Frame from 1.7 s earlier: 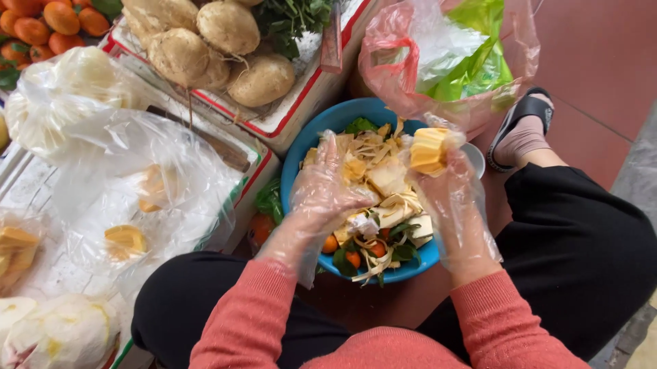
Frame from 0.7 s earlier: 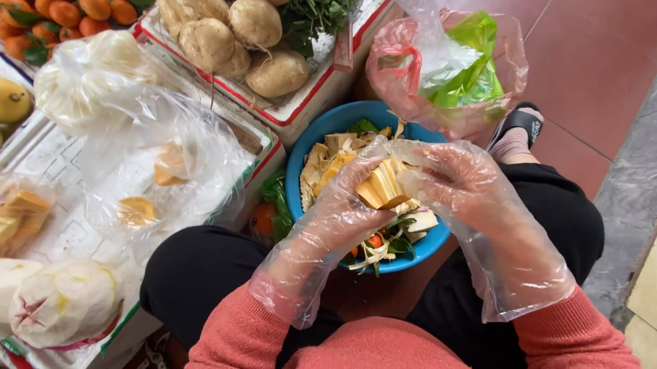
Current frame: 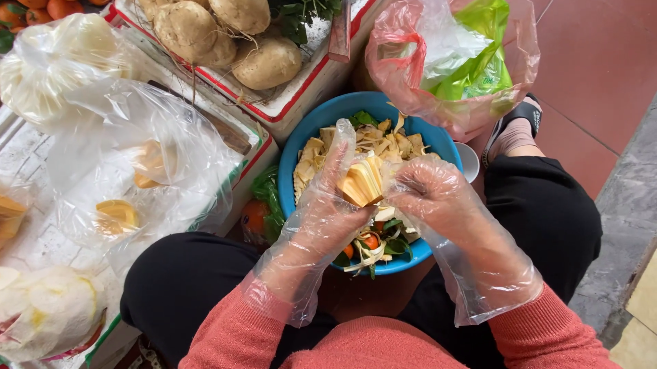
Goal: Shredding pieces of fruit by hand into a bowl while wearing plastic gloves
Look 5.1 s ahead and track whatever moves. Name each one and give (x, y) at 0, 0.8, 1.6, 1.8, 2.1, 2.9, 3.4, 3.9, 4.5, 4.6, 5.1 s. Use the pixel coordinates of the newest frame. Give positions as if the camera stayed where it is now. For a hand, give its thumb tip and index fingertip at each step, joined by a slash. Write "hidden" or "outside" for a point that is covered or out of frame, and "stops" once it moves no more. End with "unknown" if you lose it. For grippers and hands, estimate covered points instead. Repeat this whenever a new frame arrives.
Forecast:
yellow jackfruit piece: (362, 181) (364, 183) (365, 190) (367, 189) (371, 194) (369, 199) (370, 198) (372, 201) (347, 173) (319, 159) (357, 189)
small fibrous jackfruit segment: hidden hidden hidden hidden hidden hidden hidden hidden (400, 177) (419, 161) (386, 162)
pale strip of jackfruit rind: hidden hidden (430, 185) (434, 186) (439, 184) (451, 179) stops
left hand: (381, 213)/(353, 136) (375, 212)/(347, 143) (373, 225)/(347, 145) (377, 217)/(357, 144) (385, 217)/(365, 148) (395, 218)/(371, 155) (387, 215)/(369, 159) (370, 202)/(358, 151) (327, 168)/(343, 147) (312, 151)/(330, 131) (362, 210)/(351, 144)
right hand: (392, 196)/(396, 183) (393, 198)/(393, 185) (437, 164)/(448, 159) (442, 178)/(437, 144) (392, 218)/(381, 170) (391, 204)/(378, 184) (389, 200)/(376, 188) (404, 188)/(385, 179) (412, 175)/(406, 152) (424, 164)/(420, 141) (402, 207)/(401, 166)

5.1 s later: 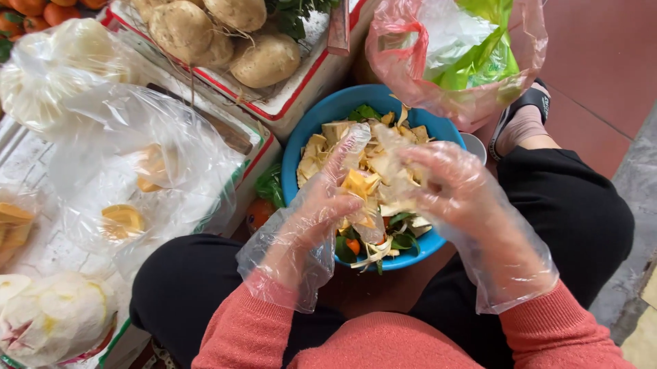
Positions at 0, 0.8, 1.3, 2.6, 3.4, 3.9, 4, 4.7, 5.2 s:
yellow jackfruit piece: (357, 186) (370, 205) (373, 200) (372, 183) (368, 196) (357, 194) (357, 194) (357, 196) (362, 198)
small fibrous jackfruit segment: (389, 155) (350, 156) stops
left hand: (363, 208)/(350, 138) (381, 214)/(366, 152) (393, 228)/(369, 143) (362, 203)/(361, 155) (348, 183)/(357, 171) (360, 185)/(354, 168) (361, 186)/(355, 169) (364, 180)/(353, 174) (353, 173)/(360, 171)
right hand: (405, 203)/(403, 161) (393, 203)/(383, 190) (399, 218)/(400, 195) (409, 192)/(411, 171) (396, 209)/(396, 201) (378, 214)/(377, 203) (377, 214)/(370, 201) (380, 204)/(381, 201) (392, 191)/(398, 184)

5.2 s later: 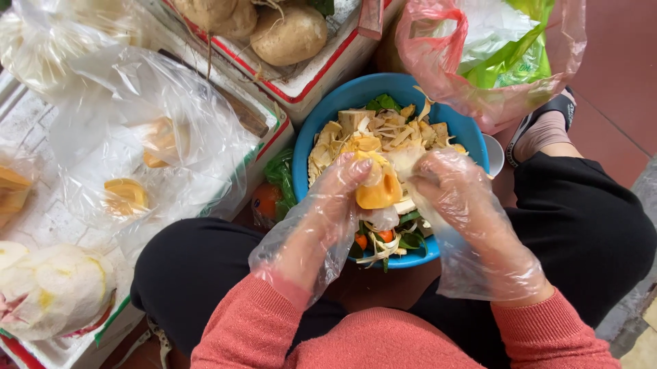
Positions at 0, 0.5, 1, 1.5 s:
yellow jackfruit piece: (377, 184) (390, 179) (393, 185) (391, 190)
left hand: (372, 157)/(376, 157) (381, 191)/(383, 151) (386, 202)/(390, 159) (387, 213)/(387, 163)
right hand: (406, 181)/(412, 174) (415, 195)/(413, 184) (416, 200)/(416, 197) (432, 189)/(435, 184)

